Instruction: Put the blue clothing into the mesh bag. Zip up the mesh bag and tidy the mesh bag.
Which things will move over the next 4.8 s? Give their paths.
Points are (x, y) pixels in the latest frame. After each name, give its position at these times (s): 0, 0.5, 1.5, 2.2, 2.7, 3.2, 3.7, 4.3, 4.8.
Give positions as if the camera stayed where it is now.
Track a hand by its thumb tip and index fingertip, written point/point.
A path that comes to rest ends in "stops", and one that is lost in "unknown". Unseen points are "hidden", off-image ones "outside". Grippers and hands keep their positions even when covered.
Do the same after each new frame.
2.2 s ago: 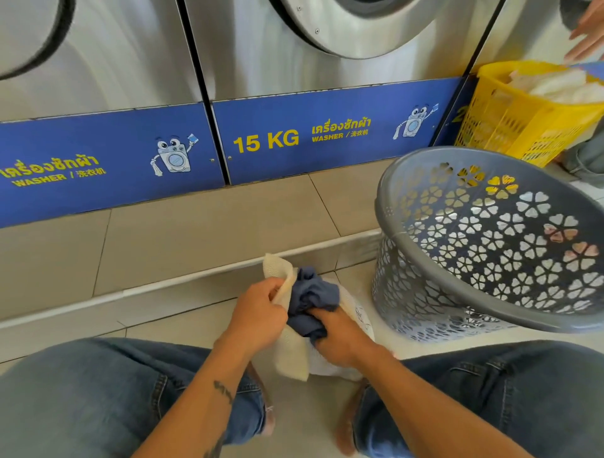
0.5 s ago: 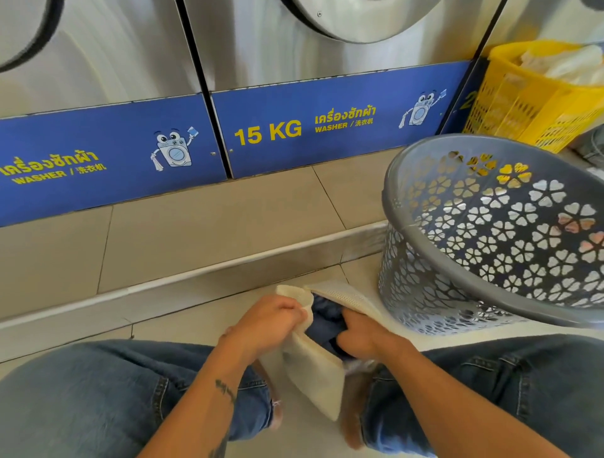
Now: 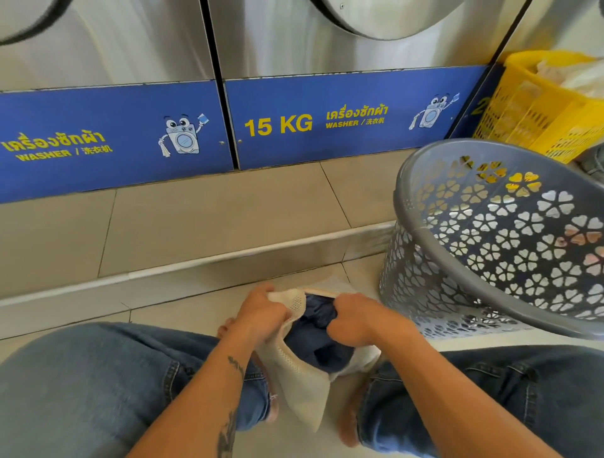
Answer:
blue clothing: (317, 337) (315, 358) (358, 385) hidden hidden hidden hidden hidden hidden
white mesh laundry bag: (307, 368) (297, 390) (320, 396) (333, 373) (328, 350) (305, 329) (282, 323) (331, 374) (306, 377)
left hand: (289, 312)/(279, 287) (278, 320)/(286, 319) (316, 324)/(324, 316) (319, 314)/(324, 294) (302, 292)/(301, 301) (259, 302)/(260, 296) (313, 332)/(326, 326) (305, 296)/(320, 302) (312, 318)/(319, 327)
right hand: (336, 326)/(338, 326) (298, 307)/(280, 311) (325, 316)/(324, 315) (345, 306)/(345, 303) (356, 309)/(355, 308) (345, 312)/(344, 311) (337, 306)/(331, 300) (347, 284)/(343, 274) (331, 314)/(317, 308)

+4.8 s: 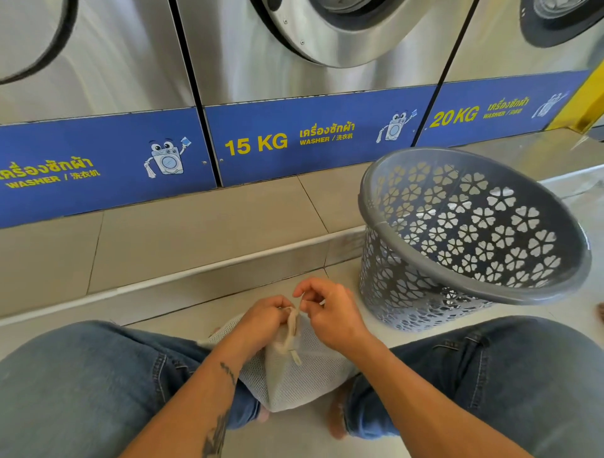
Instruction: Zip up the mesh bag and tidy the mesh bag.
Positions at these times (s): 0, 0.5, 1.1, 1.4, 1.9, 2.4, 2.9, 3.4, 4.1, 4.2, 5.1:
left hand: (292, 312)/(298, 318) (278, 309)/(289, 309) (295, 312)/(301, 316) (292, 315)/(294, 308) (290, 318)/(292, 308) (292, 321)/(289, 307) (292, 320)/(290, 313) (291, 324)/(292, 315) (292, 317)/(295, 323) (291, 316)/(294, 322) (283, 323)/(286, 324)
right hand: (308, 305)/(294, 299) (299, 314)/(290, 306) (303, 312)/(307, 318) (300, 318)/(298, 318) (296, 334)/(298, 323) (296, 329)/(293, 330) (301, 328)/(296, 332) (298, 329)/(296, 335) (304, 332)/(294, 326) (304, 333)/(293, 326) (294, 351)/(290, 336)

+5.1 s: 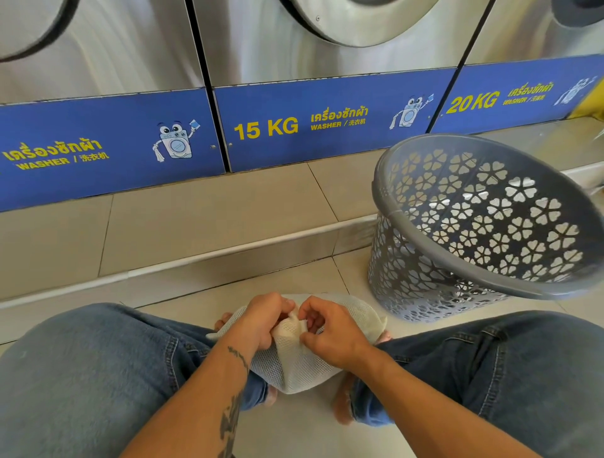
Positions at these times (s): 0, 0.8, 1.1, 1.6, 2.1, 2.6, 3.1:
white mesh laundry bag: (296, 348) (296, 337) (293, 322) (278, 302) (277, 299) (283, 266) (231, 182)
left hand: (292, 310)/(295, 311) (281, 296)/(288, 296) (284, 285)/(292, 280) (271, 315)/(243, 282) (281, 307)/(241, 277) (269, 266)/(259, 233) (211, 166)/(195, 147)
right hand: (303, 338)/(300, 324) (300, 321)/(305, 333) (297, 331)/(299, 340) (328, 298)/(333, 278) (309, 277)/(324, 270) (316, 255)/(330, 220) (261, 172)/(281, 134)

